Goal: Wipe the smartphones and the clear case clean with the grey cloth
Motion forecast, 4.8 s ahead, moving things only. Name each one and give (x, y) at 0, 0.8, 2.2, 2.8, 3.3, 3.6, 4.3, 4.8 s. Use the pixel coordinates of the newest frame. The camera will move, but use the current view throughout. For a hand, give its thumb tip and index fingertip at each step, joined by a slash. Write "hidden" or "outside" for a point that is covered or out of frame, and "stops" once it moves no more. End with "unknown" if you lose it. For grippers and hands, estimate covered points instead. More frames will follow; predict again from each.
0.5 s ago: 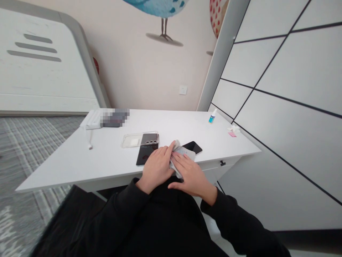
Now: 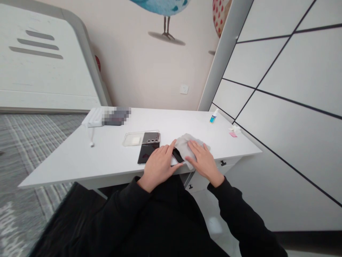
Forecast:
grey cleaning cloth: (187, 147) (185, 149) (188, 149) (187, 145) (174, 151) (178, 146) (179, 141) (174, 151)
lilac smartphone with black screen: (179, 156) (178, 156) (177, 156) (178, 151) (175, 154) (173, 155) (174, 151) (172, 152)
left hand: (180, 163)/(176, 141) (179, 162)/(176, 141) (180, 161)/(176, 142) (172, 155)/(175, 147) (171, 157)/(173, 155) stops
right hand: (181, 162)/(184, 144) (177, 165)/(180, 146) (185, 165)/(187, 145) (179, 156)/(186, 135) (168, 161)/(172, 139) (170, 157)/(175, 134) (173, 152)/(176, 134) (170, 157)/(172, 137)

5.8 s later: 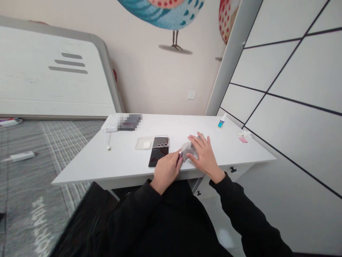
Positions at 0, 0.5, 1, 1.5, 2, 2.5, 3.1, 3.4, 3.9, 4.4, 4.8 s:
grey cleaning cloth: (188, 149) (181, 156) (185, 147) (190, 148) (184, 152) (179, 156) (185, 151) (191, 140) (176, 149) (177, 144) (178, 142)
lilac smartphone with black screen: (181, 154) (181, 153) (180, 153) (182, 151) hidden hidden (193, 148) (184, 152) stops
left hand: (180, 158)/(180, 156) (179, 160)/(179, 158) (179, 158)/(180, 155) (180, 158)/(181, 153) (180, 159)/(179, 158) (178, 160)/(178, 159) (181, 153)/(182, 156) (187, 156)/(185, 153) (183, 157)/(181, 157) stops
right hand: (183, 157)/(184, 138) (180, 163)/(180, 141) (186, 153)/(185, 137) (186, 152)/(187, 135) (179, 160)/(182, 139) (176, 167)/(178, 142) (192, 149)/(186, 147) (193, 145)/(188, 141) (180, 151)/(178, 140) (182, 146)/(179, 142) (180, 143)/(180, 139)

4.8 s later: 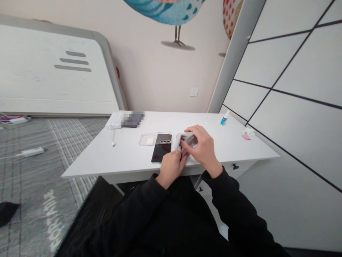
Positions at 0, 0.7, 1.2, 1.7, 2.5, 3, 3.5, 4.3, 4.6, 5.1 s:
grey cleaning cloth: (181, 139) (181, 140) (180, 141) (178, 154) (176, 146) (177, 146) (177, 144) (176, 146) (180, 141) (177, 147)
left hand: (185, 155)/(180, 159) (185, 155)/(181, 159) (184, 156)/(183, 158) (184, 157)/(182, 158) (185, 155)/(182, 159) (185, 156)/(183, 157) (185, 154)/(183, 151) (185, 155)/(183, 157) stops
right hand: (183, 140)/(183, 136) (185, 142)/(182, 135) (184, 142)/(182, 141) (183, 143)/(181, 146) (182, 141)/(182, 143) (184, 142)/(183, 142) (184, 137)/(184, 137) (183, 141)/(178, 139) (186, 140)/(184, 139) (184, 140)/(183, 141)

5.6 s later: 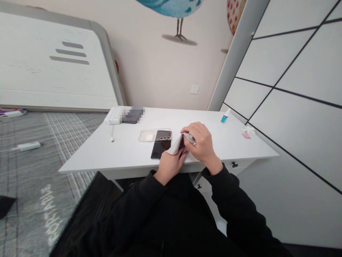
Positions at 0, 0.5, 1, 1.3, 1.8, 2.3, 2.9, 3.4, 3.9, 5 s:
grey cleaning cloth: (177, 143) (183, 140) (184, 141) (184, 137) (198, 138) (184, 150) (193, 140) (192, 144) (190, 144) (185, 145)
lilac smartphone with black screen: (183, 145) (188, 145) (186, 147) (187, 146) (187, 151) (188, 150) (188, 150) (186, 153) stops
left hand: (186, 151)/(184, 150) (187, 152)/(183, 151) (186, 152)/(181, 154) (186, 151)/(184, 150) (189, 152)/(186, 154) (185, 153)/(183, 157) (188, 155)/(184, 156) stops
right hand: (185, 134)/(184, 133) (187, 131)/(187, 130) (186, 137)/(186, 138) (189, 131)/(187, 135) (208, 130)/(203, 136) (184, 152)/(180, 143) (192, 145)/(191, 136) (186, 151)/(187, 141) (189, 145)/(186, 142) (188, 143)/(181, 145)

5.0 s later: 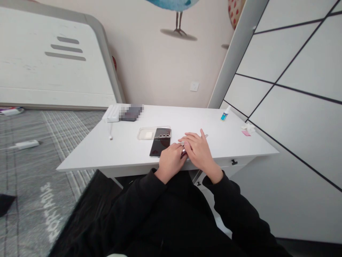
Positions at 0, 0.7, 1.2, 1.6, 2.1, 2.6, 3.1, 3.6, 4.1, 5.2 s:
grey cleaning cloth: (184, 143) (192, 139) (191, 140) (188, 140) (186, 142) (187, 143) (186, 141) (187, 141) stops
lilac smartphone with black screen: (184, 151) (190, 146) (189, 147) (187, 149) (186, 149) (185, 151) (186, 148) (187, 148) stops
right hand: (187, 141)/(180, 143) (197, 133)/(190, 136) (195, 134)/(189, 137) (190, 137)/(182, 139) (189, 138)/(182, 140) (186, 140)/(181, 139) (189, 137)/(184, 139) (190, 136)/(184, 139) (192, 135)/(185, 138) (196, 134)/(187, 136)

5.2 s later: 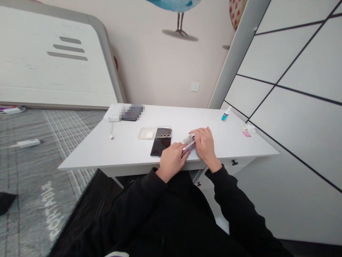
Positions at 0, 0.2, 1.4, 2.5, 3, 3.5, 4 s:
grey cleaning cloth: (189, 139) (182, 146) (186, 145) (183, 145) (198, 129) (189, 132) (183, 137)
lilac smartphone with black screen: (189, 146) (188, 147) (183, 150) hidden (190, 139) (187, 139) (183, 142)
left hand: (188, 151)/(186, 152) (184, 151)/(184, 151) (185, 152)/(184, 151) (184, 150)/(183, 158) (186, 147)/(184, 145) stops
right hand: (196, 134)/(188, 136) (182, 146)/(176, 143) (182, 148)/(182, 140) (182, 148)/(180, 146) (202, 130)/(193, 130) (183, 133)/(183, 130) (182, 133)/(181, 134)

